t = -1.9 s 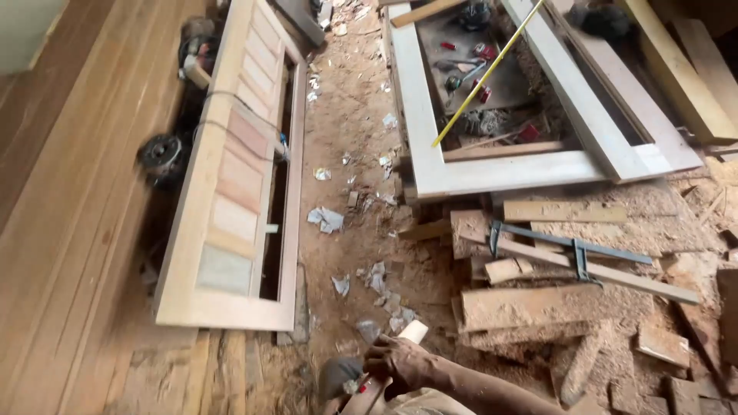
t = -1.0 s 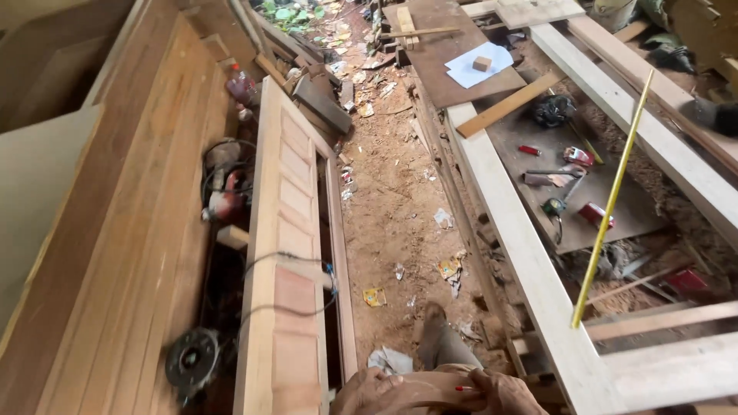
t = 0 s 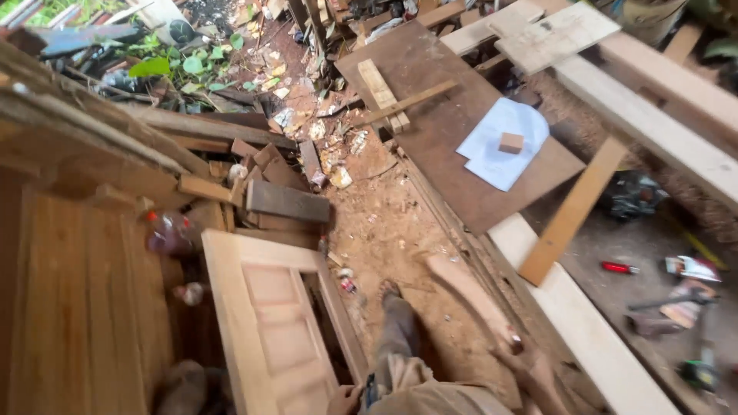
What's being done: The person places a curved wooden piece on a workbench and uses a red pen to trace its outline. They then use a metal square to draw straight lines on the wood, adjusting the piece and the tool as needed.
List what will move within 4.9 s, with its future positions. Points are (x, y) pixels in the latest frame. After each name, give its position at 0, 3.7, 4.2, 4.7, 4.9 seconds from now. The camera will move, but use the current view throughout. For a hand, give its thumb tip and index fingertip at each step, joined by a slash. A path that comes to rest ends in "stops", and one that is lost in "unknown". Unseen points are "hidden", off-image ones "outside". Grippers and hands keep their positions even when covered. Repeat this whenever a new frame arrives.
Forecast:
curved wooden piece: (479, 297) (442, 146) stops
red pen: (514, 339) (493, 220) (536, 161) hidden hidden
brown plywood board: (455, 127) (408, 164) (432, 144) (439, 127) (444, 113)
left hand: (364, 380)/(361, 390) (323, 70)/(321, 82) (362, 51)/(353, 67) (374, 45)/(366, 58) (385, 39)/(374, 36)
right hand: (493, 348)/(509, 328) (487, 209)/(486, 230) (531, 155)/(532, 161) (521, 132)/(518, 141) (518, 135)/(517, 144)

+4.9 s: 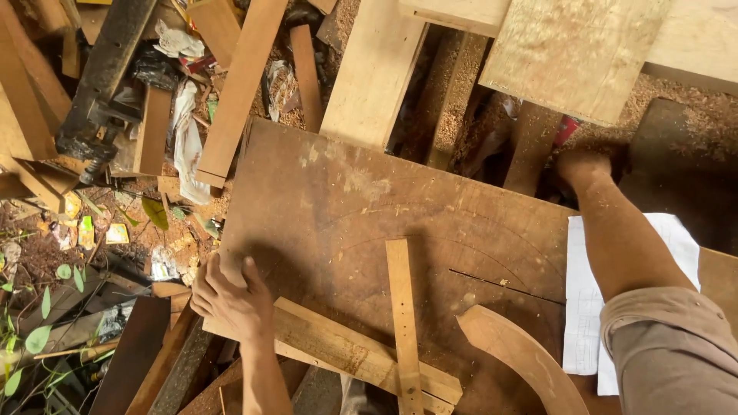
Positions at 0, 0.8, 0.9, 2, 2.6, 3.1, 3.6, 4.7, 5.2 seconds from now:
curved wooden piece: (528, 355) (528, 355) (528, 355) (528, 355) (528, 355) (528, 355) (528, 355) (517, 356) (561, 267)
red pen: hidden hidden hidden hidden hidden outside (608, 351) outside (601, 342)
metal square: hidden (557, 152) (559, 150) (537, 169) (569, 145) (663, 157) stops
thin wooden strip with holes: (404, 326) (388, 364) (391, 369) (379, 363) stops
left hand: (253, 257)/(221, 255) (380, 329)/(354, 300) (382, 331)/(353, 305) (407, 213)/(371, 192) (408, 213)/(373, 190) (413, 216)/(374, 196) (420, 219)/(378, 197) (399, 220)/(370, 198) (390, 222)/(369, 201)
right hand: (569, 163)/(566, 167) (592, 174)/(586, 182) (591, 174)/(585, 180) (563, 175)/(560, 177) (576, 162)/(582, 172) outside (563, 343)/(649, 333) outside/(585, 410) (555, 340)/(600, 341)

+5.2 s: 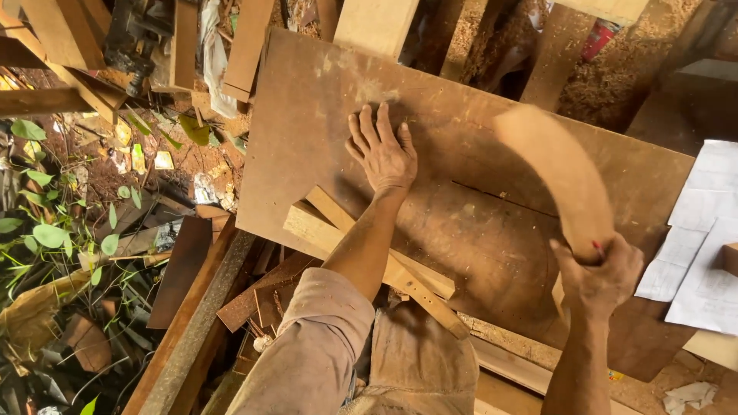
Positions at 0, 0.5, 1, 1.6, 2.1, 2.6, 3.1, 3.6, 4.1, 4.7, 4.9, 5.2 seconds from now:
curved wooden piece: (571, 179) (524, 168) (539, 184) (552, 192) (557, 197) (553, 200) (543, 185) (540, 178) (535, 184) (538, 184) (537, 182) (543, 191)
red pen: (598, 248) (560, 229) (574, 300) (576, 300) (575, 308) (575, 310) (570, 308) stops
left hand: (402, 124)/(383, 105) (432, 143)/(429, 121) (441, 149)/(433, 122) (450, 147)/(441, 127) (453, 152)/(441, 130) (451, 151)/(437, 135) (432, 140)/(429, 123) (407, 137)/(413, 121) (420, 139)/(427, 128) (420, 139)/(429, 128) (424, 140)/(429, 126) (439, 148)/(434, 128)
right hand: (554, 247)/(598, 247) (526, 241)/(577, 214) (560, 293)/(578, 289) (570, 286)/(596, 287) (575, 291)/(590, 294) (567, 295)/(580, 298) (567, 300)/(580, 303) (567, 290)/(572, 309) (570, 294)/(572, 306) (568, 291)/(575, 298) stops

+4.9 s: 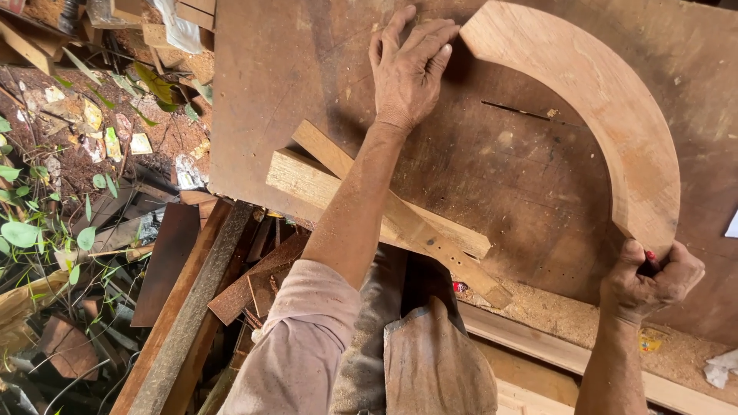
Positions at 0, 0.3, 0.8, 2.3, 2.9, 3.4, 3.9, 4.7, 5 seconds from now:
curved wooden piece: (611, 92) (632, 100) (645, 113) (618, 107) (591, 97) (639, 109) (636, 108) (644, 102) (646, 101)
left hand: (451, 46)/(457, 26) (478, 46)/(465, 26) (501, 36)/(472, 37) (474, 40)/(463, 34) (443, 45)/(458, 32) (455, 37)/(468, 21) (452, 39)/(466, 25) (493, 42)/(469, 27) (497, 41)/(474, 31)
right hand: (647, 246)/(655, 255) (648, 243)/(661, 249) (646, 244)/(666, 248) (643, 248)/(650, 259) (646, 246)/(641, 265) (646, 243)/(648, 265) (647, 247)/(655, 258) (656, 250)/(655, 255) (657, 249)/(657, 252)

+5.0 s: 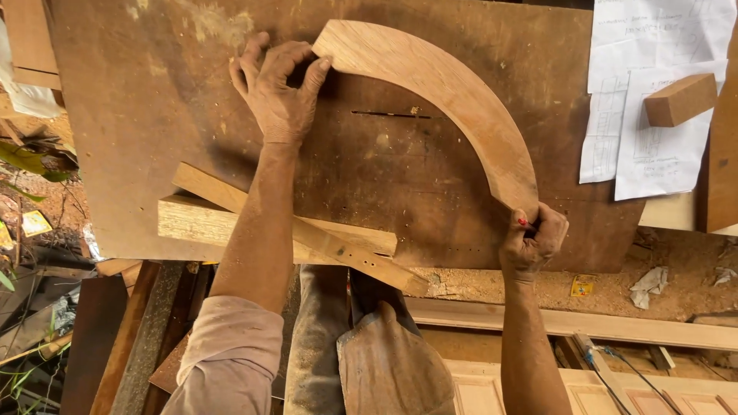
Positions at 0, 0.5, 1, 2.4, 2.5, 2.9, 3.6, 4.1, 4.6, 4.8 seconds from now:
curved wooden piece: (461, 90) (461, 90) (465, 93) (455, 91) (454, 90) (456, 91) (446, 80) stops
red pen: (525, 225) (527, 223) (528, 224) (528, 223) (528, 223) (530, 223) (562, 239) (392, 163) (369, 113) (370, 113)
left hand: (331, 60)/(314, 54) (333, 62)/(318, 58) (334, 62)/(317, 55) (301, 62)/(303, 53) (285, 60)/(291, 43) (297, 57)/(292, 43) (309, 59)/(294, 47) (297, 34)/outside (309, 38)/(232, 4) (311, 39)/(231, 4)
right hand: (524, 210)/(527, 212) (523, 210)/(531, 209) (523, 210)/(530, 211) (526, 210)/(527, 229) (523, 208)/(528, 231) (527, 210)/(530, 227) (556, 230)/(558, 229) (379, 144)/(375, 141) (362, 94)/(356, 97) (360, 93)/(358, 98)

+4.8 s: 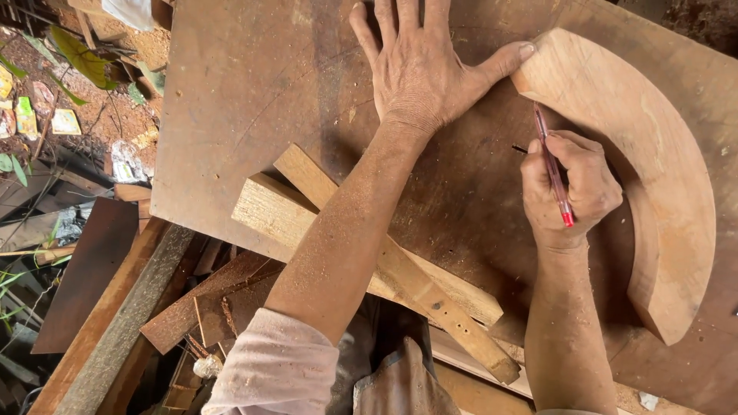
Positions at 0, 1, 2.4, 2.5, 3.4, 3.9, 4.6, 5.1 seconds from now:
red pen: (553, 167) (555, 164) (585, 176) (588, 183) outside outside outside outside
left hand: (529, 52)/outside (532, 52)/outside (531, 47)/outside (534, 49)/outside (564, 42)/outside (570, 36)/outside (555, 44)/outside (536, 59)/outside
right hand: (548, 137)/(550, 144) (550, 136)/(551, 141) (568, 148)/(573, 148) (572, 152)/(568, 142) outside outside/(651, 4) outside outside

